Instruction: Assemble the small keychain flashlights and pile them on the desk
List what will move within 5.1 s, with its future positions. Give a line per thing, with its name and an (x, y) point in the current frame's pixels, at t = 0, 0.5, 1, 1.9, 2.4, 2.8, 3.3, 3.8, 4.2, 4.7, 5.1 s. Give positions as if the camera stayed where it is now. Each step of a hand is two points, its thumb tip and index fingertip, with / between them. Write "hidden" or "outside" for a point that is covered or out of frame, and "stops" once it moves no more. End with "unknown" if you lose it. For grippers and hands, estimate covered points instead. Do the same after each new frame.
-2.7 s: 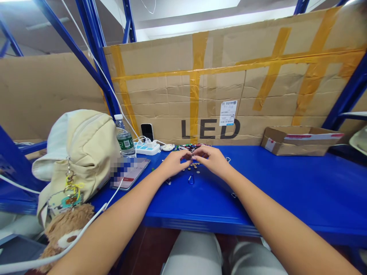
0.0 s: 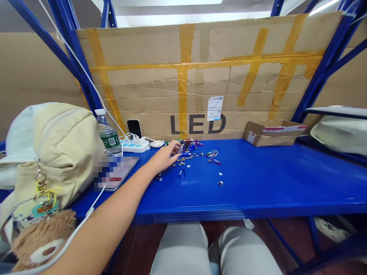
silver flashlight body: (179, 147) (180, 147) (178, 150) hidden hidden (179, 155) stops
left hand: (179, 155)/(181, 147) (179, 153)/(181, 145) (175, 156)/(180, 158) (175, 157)/(178, 158) (179, 158)/(178, 163) (174, 157)/(179, 155) (179, 159)/(182, 157) stops

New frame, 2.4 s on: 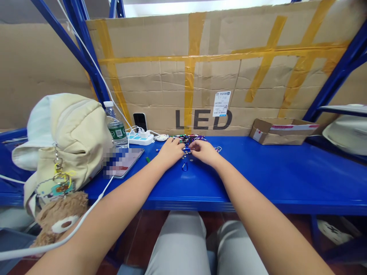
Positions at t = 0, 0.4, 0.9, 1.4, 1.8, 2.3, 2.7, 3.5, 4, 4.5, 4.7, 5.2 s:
left hand: (182, 151)/(181, 156) (178, 150)/(182, 148) (182, 152)/(185, 150) (183, 151)/(185, 151) (180, 151)/(184, 149) (180, 152)/(184, 150) (181, 152)/(184, 151) (184, 155)/(187, 153) (181, 149)/(182, 146) (180, 150)/(181, 148) (181, 153)/(183, 151) (185, 152)/(186, 152)
right hand: (193, 152)/(189, 149) (193, 150)/(189, 146) (190, 147)/(188, 144) (188, 147)/(186, 146) (190, 153)/(189, 153) (189, 157)/(189, 157) (193, 157)/(191, 159) (187, 148)/(187, 147) (189, 149)/(184, 143) (186, 155)/(185, 155) (190, 144)/(189, 143) (188, 147)/(180, 143)

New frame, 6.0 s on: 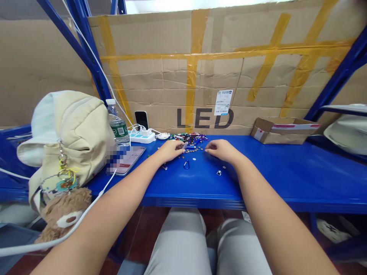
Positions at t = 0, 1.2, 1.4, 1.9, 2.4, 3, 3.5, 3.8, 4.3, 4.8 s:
silver flashlight body: (184, 146) (191, 145) (191, 144) (193, 146) (191, 148) (193, 148) (196, 146) (192, 148) (194, 147) (190, 143)
silver flashlight end cap: (206, 150) (193, 141) (194, 142) (197, 146) (194, 147) hidden hidden hidden (196, 146) (193, 142)
left hand: (185, 150)/(186, 149) (194, 148)/(193, 154) (192, 146)/(194, 149) (191, 149)/(194, 146) (192, 151)/(195, 148) (195, 150)/(198, 148) (196, 148)/(197, 145) (193, 149)/(196, 148) (195, 148)/(196, 145) (191, 145)/(192, 142)
right hand: (207, 150)/(206, 151) (194, 140)/(193, 140) (193, 142)/(195, 145) (195, 146)/(200, 149) (193, 143)/(198, 153) (195, 141)/(197, 152) (199, 136)/(201, 153) (194, 147)/(197, 155) (198, 139)/(199, 155) (215, 146)/(220, 149)

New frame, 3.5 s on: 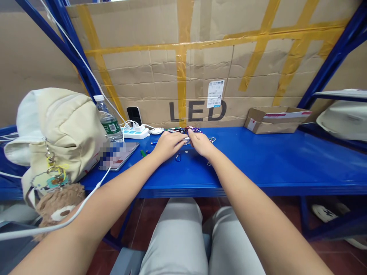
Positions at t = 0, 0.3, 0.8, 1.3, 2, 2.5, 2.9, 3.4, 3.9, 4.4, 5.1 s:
silver flashlight body: (186, 139) (182, 141) (184, 140) (180, 137) (180, 138) (179, 137) (181, 141) (180, 143) hidden hidden hidden
silver carabiner clip: (212, 140) (212, 140) (212, 140) (213, 140) (215, 141) (206, 129) (186, 141) hidden hidden hidden hidden
left hand: (186, 141)/(188, 138) (183, 142)/(187, 141) (185, 141)/(187, 138) (181, 138)/(183, 135) (181, 140)/(184, 137) (181, 139)/(183, 139) (185, 143)/(179, 147) (185, 145)/(177, 151) (181, 142)/(176, 149) stops
right hand: (188, 129)/(192, 145) (184, 140)/(187, 148) (187, 131)/(189, 148) (207, 138)/(213, 141) (213, 141)/(218, 142) (205, 132)/(206, 131) (185, 144)/(181, 141) (184, 150)/(176, 133) (183, 147)/(173, 130) (182, 147)/(171, 132) (185, 143)/(177, 132)

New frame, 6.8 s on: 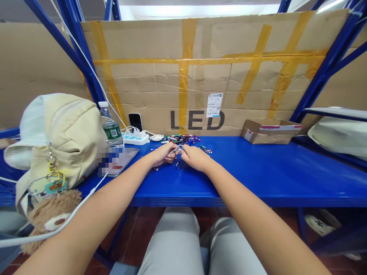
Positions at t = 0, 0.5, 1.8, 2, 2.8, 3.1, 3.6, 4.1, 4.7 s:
dark red flashlight body: hidden hidden hidden hidden (169, 142) (182, 144) (185, 144) (188, 144) (179, 131)
small white LED insert: hidden hidden (210, 143) (210, 143) (204, 139) (193, 143) (190, 143) (192, 142) hidden
left hand: (178, 148)/(177, 153) (173, 142)/(175, 142) (193, 137)/(191, 139) (187, 140)/(186, 142) (168, 147)/(167, 147) (188, 151)/(188, 137) (187, 146)/(189, 144) (190, 145)/(187, 148) (178, 132)/(177, 134)
right hand: (181, 152)/(182, 155) (211, 147)/(209, 146) (213, 144)/(211, 146) (213, 144)/(210, 146) (207, 142)/(205, 144) (195, 144)/(195, 147) (192, 144)/(190, 144) (192, 142)/(192, 141) (194, 141)/(194, 143)

